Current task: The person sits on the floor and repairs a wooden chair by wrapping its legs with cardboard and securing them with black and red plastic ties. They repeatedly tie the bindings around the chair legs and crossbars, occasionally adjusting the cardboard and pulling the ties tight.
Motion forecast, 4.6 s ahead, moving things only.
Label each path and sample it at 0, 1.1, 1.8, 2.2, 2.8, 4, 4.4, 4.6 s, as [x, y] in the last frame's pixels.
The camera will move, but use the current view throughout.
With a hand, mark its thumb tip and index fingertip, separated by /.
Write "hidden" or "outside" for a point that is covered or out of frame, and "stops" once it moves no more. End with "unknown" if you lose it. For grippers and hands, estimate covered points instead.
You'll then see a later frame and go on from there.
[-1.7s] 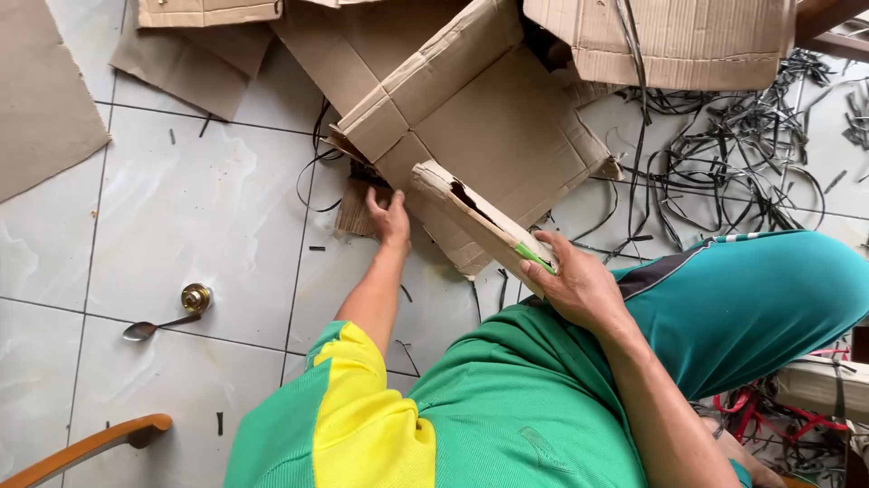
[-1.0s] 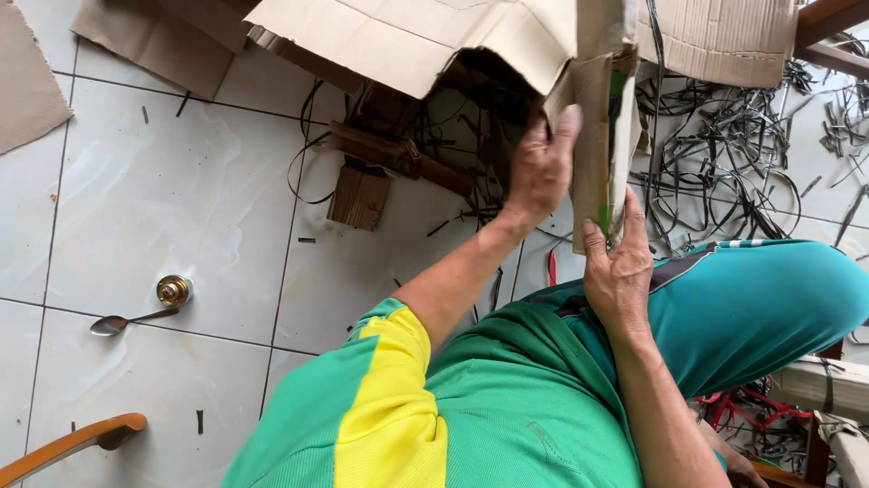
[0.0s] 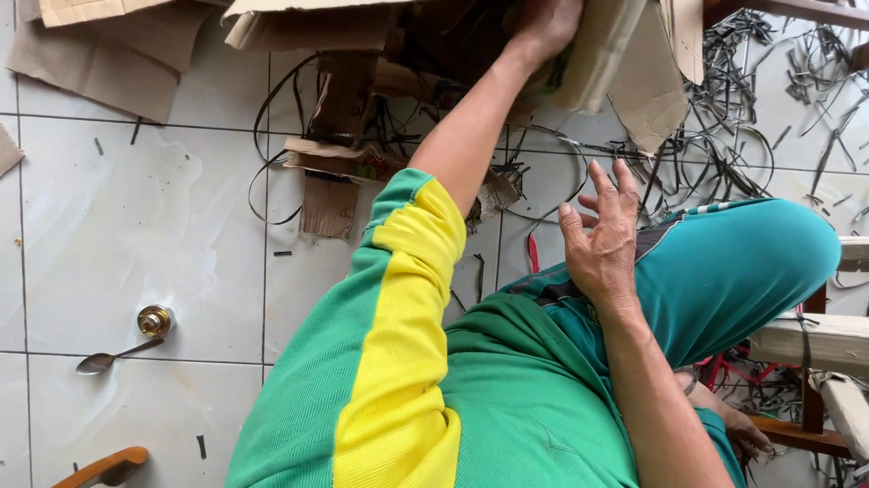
brown corrugated cardboard strip: [360, 160] [373, 194] outside outside outside outside outside outside
wooden chair with cardboard-wrapped legs: [815, 346] [815, 346] [815, 346] [815, 346] [815, 346] outside outside outside
right hand: [565, 205]/[593, 164] [562, 209]/[569, 176] [686, 304]/[657, 283] outside outside outside outside outside

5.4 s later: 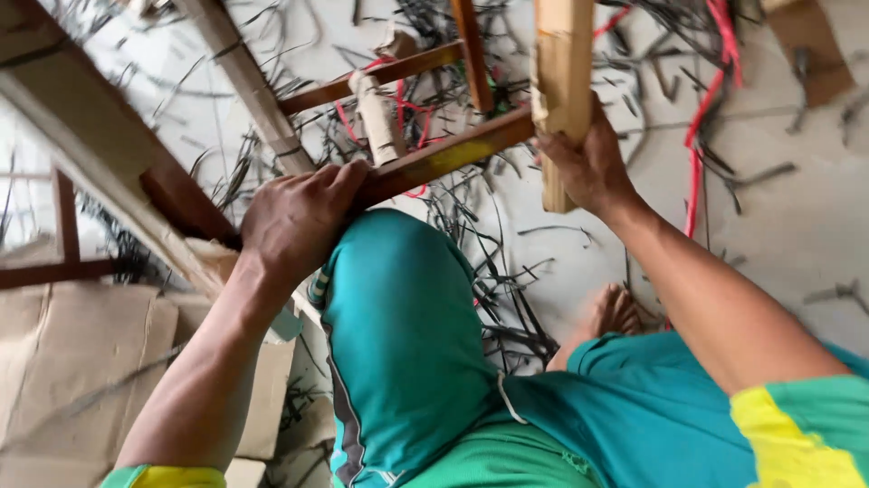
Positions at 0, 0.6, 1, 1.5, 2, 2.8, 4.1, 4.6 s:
brown corrugated cardboard strip: [562, 81] [565, 71] [572, 86] [567, 98] [567, 82] [564, 72] [548, 48] [553, 83]
wooden chair with cardboard-wrapped legs: [319, 115] [371, 141] [359, 144] [350, 144] [331, 131] [325, 144] stops
left hand: [356, 198]/[361, 168] [385, 176]/[360, 169] [382, 177]/[360, 174] [419, 175]/[386, 164] [438, 168]/[419, 142] [528, 78]/[526, 96] [574, 157]/[535, 162] [579, 150]/[549, 146]
right hand: [539, 134]/[554, 94] [543, 129]/[550, 104] [543, 150]/[572, 107] [549, 163]/[553, 134] [568, 120]/[565, 110] [551, 117]/[556, 76] [530, 154]/[550, 128] [531, 185]/[544, 150]

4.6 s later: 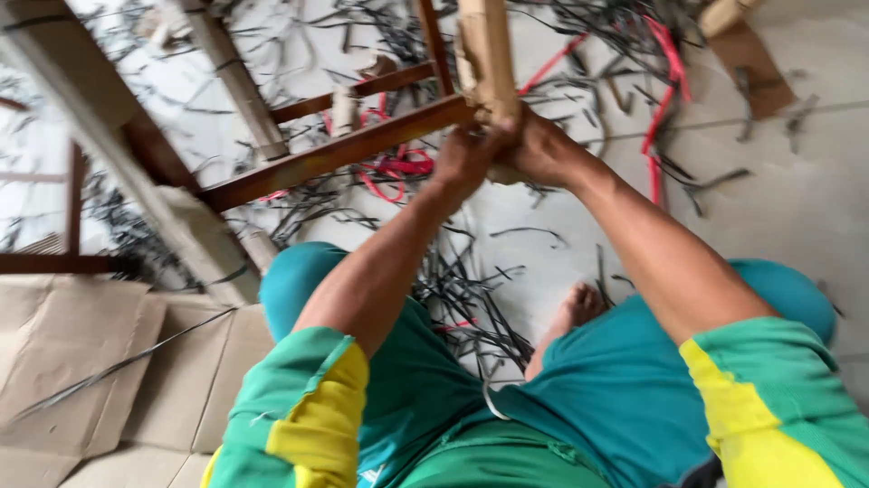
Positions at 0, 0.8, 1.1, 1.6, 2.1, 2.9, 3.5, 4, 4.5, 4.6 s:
brown corrugated cardboard strip: [489, 61] [492, 66] [491, 64] [490, 72] [496, 100] [488, 55] [483, 41] [488, 66] [495, 84] [495, 85]
left hand: [515, 120]/[498, 126] [512, 105]/[504, 114] [515, 108]/[507, 110] [508, 111]/[489, 122] [497, 122]/[515, 118] [505, 106]/[507, 110] [497, 105]/[503, 121] [507, 114]/[492, 125] [512, 126]/[500, 131] [511, 129]/[499, 136]
right hand: [473, 148]/[487, 122] [481, 151]/[479, 138] [478, 154]/[478, 140] [478, 151]/[480, 129] [475, 154]/[474, 136] stops

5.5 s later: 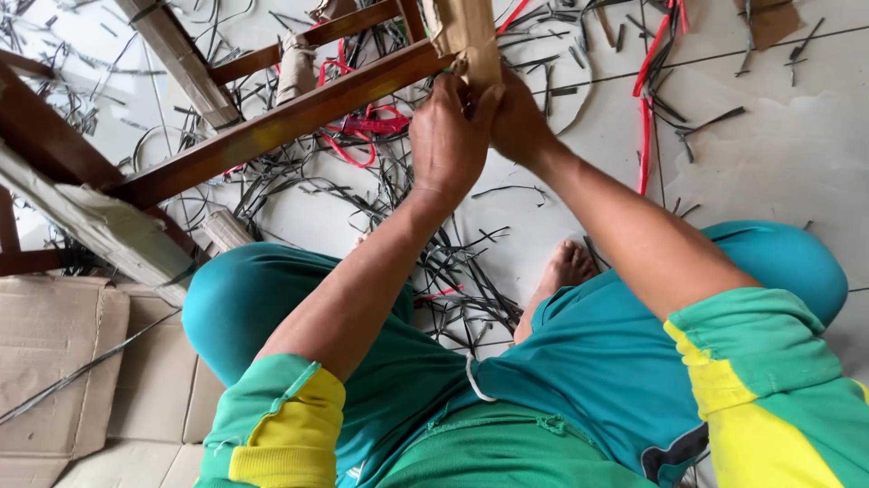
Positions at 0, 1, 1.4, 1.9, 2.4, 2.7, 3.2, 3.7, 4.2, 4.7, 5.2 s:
brown corrugated cardboard strip: [464, 30] [463, 33] [466, 29] [467, 5] outside [461, 1] outside outside stops
black plastic tie: hidden [541, 80] [533, 76] outside [486, 59] [374, 89] [437, 132] [494, 123] [555, 130] [527, 136] [515, 117]
left hand: [481, 88]/[470, 94] [501, 79]/[482, 78] [504, 80]/[481, 97] [499, 84]/[491, 78] [502, 80]/[478, 106] [502, 83]/[477, 107] [462, 128]/[466, 137] [500, 95]/[505, 95] [514, 91]/[519, 99] [499, 97]/[512, 91] [496, 88]/[509, 84]
right hand: [466, 93]/[457, 87] [564, 138]/[550, 124] [559, 96]/[561, 101] outside [548, 88]/[540, 91] [486, 122]/[486, 122] [462, 127]/[479, 116] [475, 128]/[498, 118] [527, 99]/[533, 118] [522, 49]/[514, 83] [521, 91]/[522, 105]

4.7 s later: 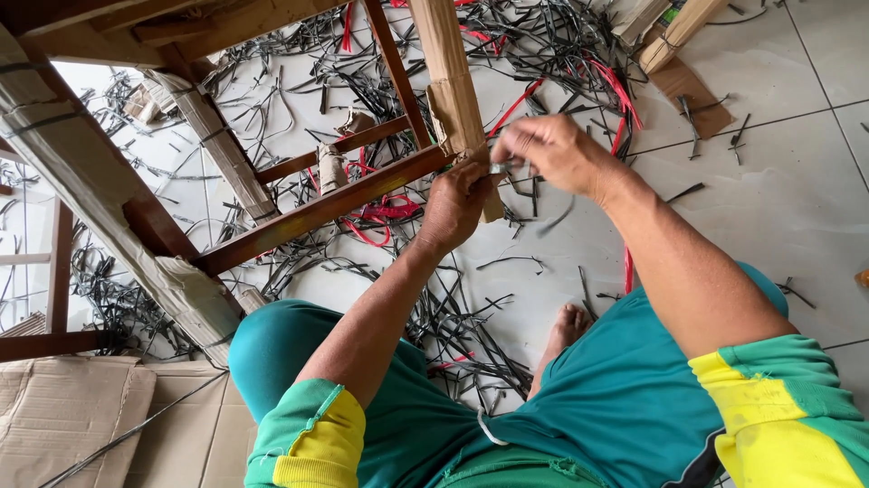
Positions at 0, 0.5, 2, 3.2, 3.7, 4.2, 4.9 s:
black plastic tie: [494, 171] [491, 167] [482, 168] [435, 182] [469, 171] [484, 168] [482, 170]
left hand: [491, 178]/[500, 173] [487, 171]/[497, 168] [479, 173]/[473, 169] [476, 167]/[483, 163] [479, 168]/[485, 163] [471, 177]/[480, 161] [459, 190]/[475, 160]
right hand: [504, 144]/[501, 166] [507, 173]/[509, 183] [484, 164]/[480, 165] [484, 181]/[490, 177] [488, 166]/[482, 154] [494, 149]/[487, 137] [513, 152]/[512, 147]

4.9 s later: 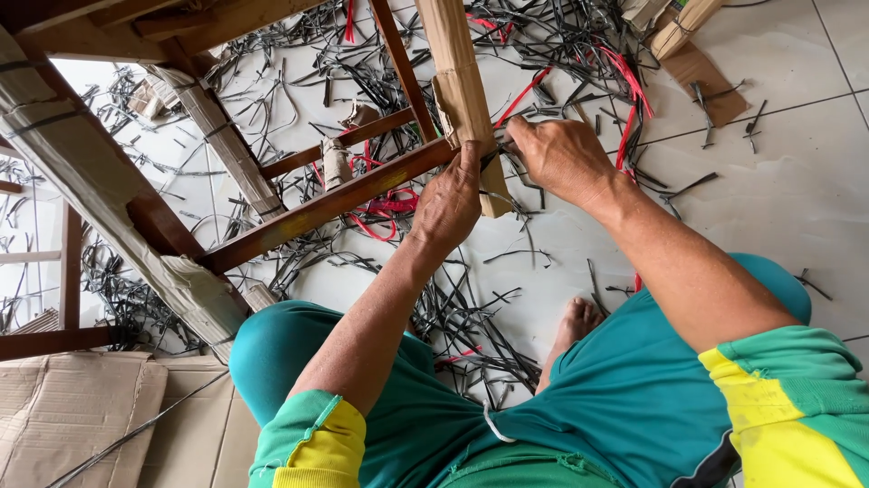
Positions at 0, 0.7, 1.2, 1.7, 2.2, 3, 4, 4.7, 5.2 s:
left hand: [465, 180]/[480, 149] [457, 193]/[468, 181] [468, 171]/[479, 185] [477, 178]/[477, 179] [481, 177]/[478, 178] [481, 185]/[475, 192] [484, 176]/[486, 191] [483, 181]/[483, 197] [480, 175]/[483, 185]
right hand: [520, 141]/[518, 136] [526, 158]/[533, 169] [519, 133]/[522, 146] [517, 119]/[520, 133] [512, 128]/[509, 145] [533, 127]/[528, 147] [504, 121]/[509, 136] [508, 114]/[503, 138] [513, 146]/[525, 159]

